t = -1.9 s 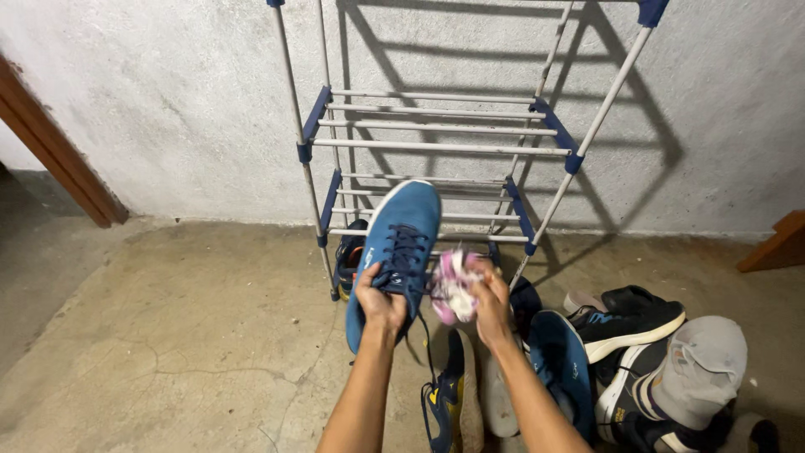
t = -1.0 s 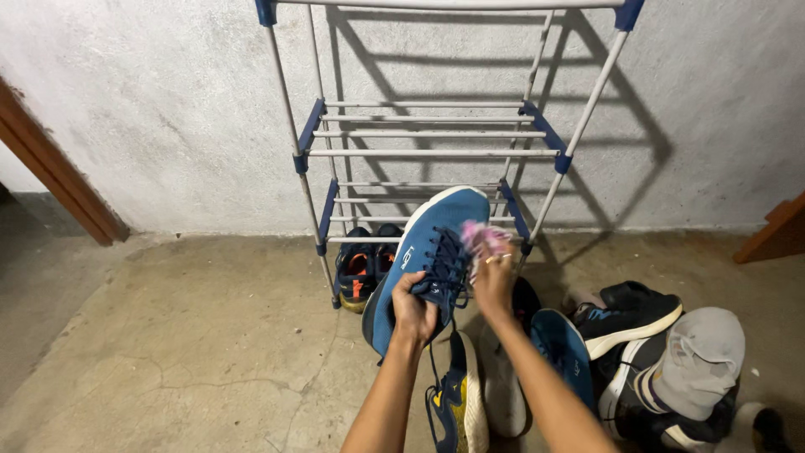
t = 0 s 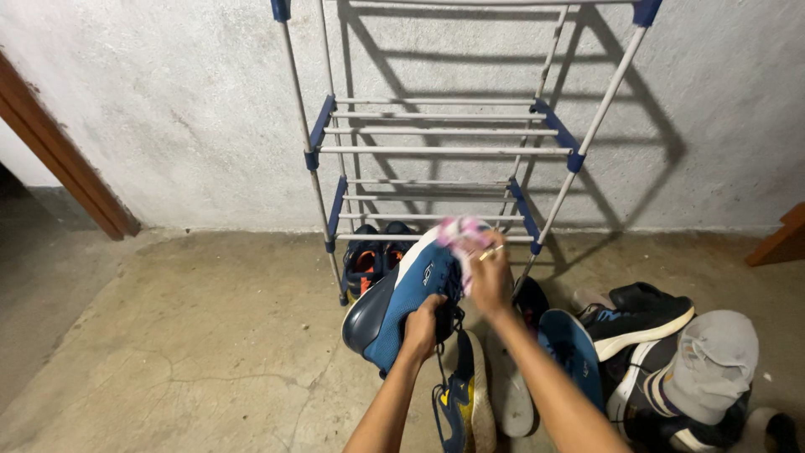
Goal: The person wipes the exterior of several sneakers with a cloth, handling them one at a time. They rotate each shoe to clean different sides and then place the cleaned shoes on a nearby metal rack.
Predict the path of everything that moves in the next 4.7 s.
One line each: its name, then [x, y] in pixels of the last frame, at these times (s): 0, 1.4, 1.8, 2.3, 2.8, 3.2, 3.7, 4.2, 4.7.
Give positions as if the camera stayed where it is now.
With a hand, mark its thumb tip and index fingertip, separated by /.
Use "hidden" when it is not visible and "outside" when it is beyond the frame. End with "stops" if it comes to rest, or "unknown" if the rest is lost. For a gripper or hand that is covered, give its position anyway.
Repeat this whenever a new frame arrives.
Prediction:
blue sneaker with navy laces: [409, 292] [421, 290] [428, 280] [405, 274] [396, 269] [391, 267] [410, 282] [414, 284] [413, 289]
pink and white cloth: [465, 243] [500, 245] [495, 243] [444, 249] [417, 269] [445, 282] [441, 268] [469, 251] [486, 245]
left hand: [437, 297]/[449, 309] [417, 290]/[434, 285] [383, 275]/[426, 266] [366, 275]/[401, 257] [358, 272]/[383, 255] [372, 268]/[390, 256] [419, 289]/[433, 284] [431, 294]/[439, 290] [431, 299]/[439, 296]
right hand: [464, 249]/[451, 232] [502, 243]/[506, 232] [491, 241]/[490, 232] [440, 273]/[440, 255] [414, 301]/[405, 289] [441, 296]/[433, 286] [452, 275]/[449, 259] [478, 256]/[477, 232] [487, 259]/[485, 235]

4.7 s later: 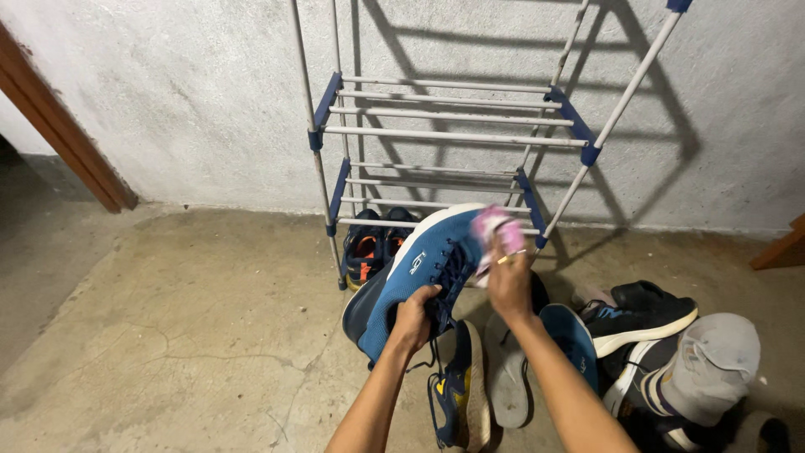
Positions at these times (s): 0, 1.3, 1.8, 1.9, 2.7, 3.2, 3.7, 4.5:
blue sneaker with navy laces: [419, 277] [415, 291] [410, 286] [420, 275] [415, 261] [395, 250] [405, 257] [421, 267]
pink and white cloth: [496, 235] [443, 241] [489, 266] [481, 282] [449, 237] [419, 271] [430, 281] [494, 253]
left hand: [437, 288]/[444, 285] [446, 302]/[456, 309] [416, 281]/[431, 275] [403, 269]/[423, 260] [387, 262]/[416, 246] [366, 254]/[392, 238] [375, 257]/[403, 243] [401, 261]/[431, 252]
right hand: [496, 250]/[495, 225] [448, 256]/[435, 244] [497, 256]/[503, 234] [490, 268]/[492, 249] [452, 269]/[449, 232] [430, 308]/[421, 281] [442, 295]/[435, 275] [499, 252]/[503, 239]

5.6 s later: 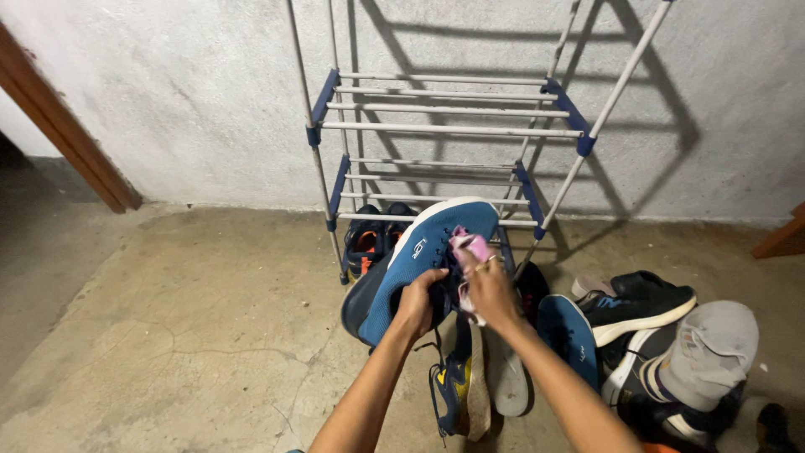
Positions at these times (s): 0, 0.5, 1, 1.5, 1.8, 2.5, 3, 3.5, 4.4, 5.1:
blue sneaker with navy laces: [419, 264] [408, 280] [422, 279] [424, 279] [435, 273] [415, 253] [398, 249] [384, 272] [432, 362] [422, 356]
pink and white cloth: [470, 258] [465, 232] [464, 223] [515, 226] [470, 279] [436, 213] [421, 254] [439, 304] [450, 336] [424, 339]
left hand: [441, 271]/[451, 274] [450, 291]/[448, 311] [462, 292]/[469, 299] [447, 285]/[456, 285] [450, 292]/[459, 292] [396, 240]/[425, 231] [378, 237]/[405, 233] [362, 259]/[378, 251] [426, 350]/[429, 364] [399, 323]/[410, 336]
right hand: [479, 253]/[480, 243] [455, 246]/[446, 233] [471, 239]/[461, 225] [509, 243]/[512, 224] [486, 263]/[485, 250] [441, 250]/[427, 215] [429, 293]/[408, 266] [437, 316]/[431, 289] [440, 319]/[440, 313] [417, 315]/[410, 312]

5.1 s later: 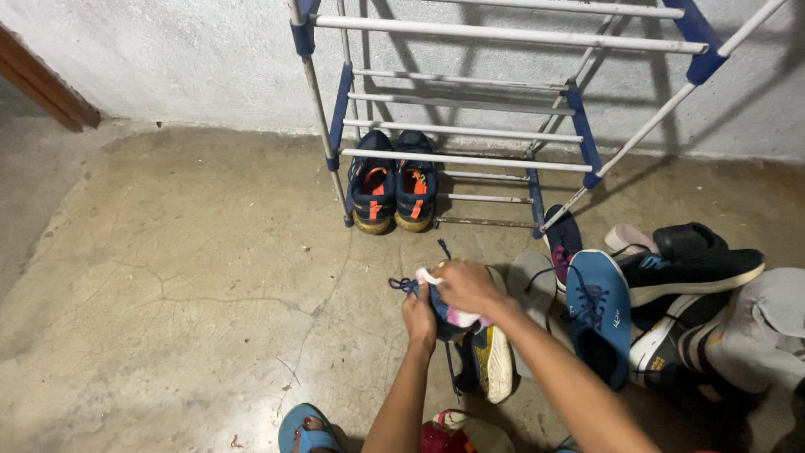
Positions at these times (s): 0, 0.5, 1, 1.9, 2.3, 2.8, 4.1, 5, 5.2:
blue sneaker with navy laces: [445, 315] [426, 269] [390, 256] [382, 272] [387, 272] [382, 271] [381, 266] [444, 289] [448, 292]
pink and white cloth: [453, 306] [438, 271] [411, 264] [414, 273] [453, 320] [418, 264] [397, 261] [457, 284] [499, 262]
left hand: [421, 278]/[432, 291] [405, 248]/[416, 249] [376, 245]/[380, 244] [341, 262]/[349, 265] [343, 256]/[351, 259] [337, 257]/[346, 257] [346, 251]/[355, 253] [406, 266]/[445, 269] [404, 261]/[420, 276]
right hand: [445, 278]/[437, 273] [454, 288]/[444, 270] [395, 277]/[401, 258] [407, 281]/[409, 266] [449, 322]/[454, 308] [414, 284]/[415, 270] [408, 293]/[406, 263] [474, 302]/[473, 279] [493, 295]/[488, 276]

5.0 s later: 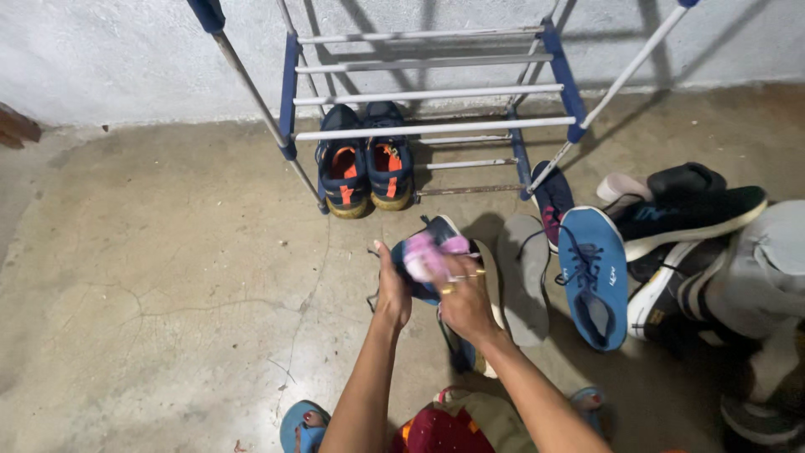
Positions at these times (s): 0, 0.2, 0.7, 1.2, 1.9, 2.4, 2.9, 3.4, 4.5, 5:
blue sneaker with navy laces: [421, 262] [428, 263] [415, 284] [373, 295] [376, 295] [396, 255] [389, 228] [419, 209] [415, 198] [428, 206]
pink and white cloth: [431, 257] [474, 227] [447, 271] [395, 277] [427, 305] [435, 246] [434, 248] [453, 143] [465, 176] [562, 142]
left hand: [377, 244]/[421, 240] [375, 238]/[398, 249] [378, 228]/[388, 256] [351, 233]/[354, 266] [356, 239]/[358, 263] [425, 258]/[411, 266] [372, 212]/[395, 199] [365, 202]/[427, 177] [458, 220]/[468, 204] [473, 239]/[470, 236]
right hand: [452, 273]/[447, 250] [471, 263]/[463, 244] [452, 273]/[446, 264] [396, 289]/[397, 292] [427, 303]/[428, 290] [415, 240]/[426, 230] [417, 270]/[426, 244] [447, 191]/[438, 155] [483, 201]/[487, 179] [553, 157]/[567, 128]

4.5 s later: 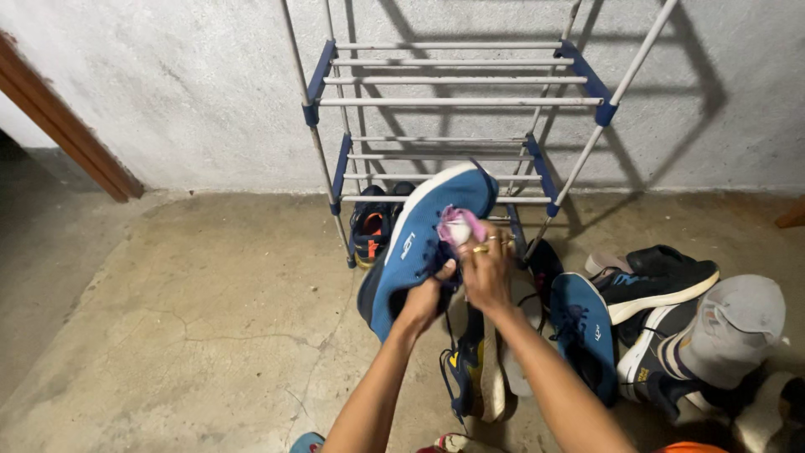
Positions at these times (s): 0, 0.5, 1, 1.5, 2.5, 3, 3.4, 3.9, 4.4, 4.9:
blue sneaker with navy laces: [424, 245] [434, 257] [420, 272] [430, 266] [421, 260] [415, 241] [416, 234] [415, 255] [404, 287] [404, 251]
pink and white cloth: [460, 229] [523, 207] [446, 237] [435, 253] [483, 209] [451, 264] [441, 243] [510, 212] [417, 267] [440, 256]
left hand: [454, 261]/[464, 255] [467, 283]/[466, 285] [456, 287]/[460, 280] [462, 295]/[464, 276] [408, 250]/[446, 246] [386, 234]/[423, 222] [400, 229]/[432, 221] [444, 269]/[442, 256] [438, 308]/[448, 285] [387, 255]/[405, 247]
right hand: [472, 248]/[476, 233] [519, 217]/[524, 196] [464, 239]/[449, 220] [419, 288]/[410, 280] [465, 231]/[472, 204] [442, 273]/[452, 249] [458, 259]/[456, 236] [501, 227]/[502, 201] [407, 297]/[410, 258] [439, 275]/[435, 250]

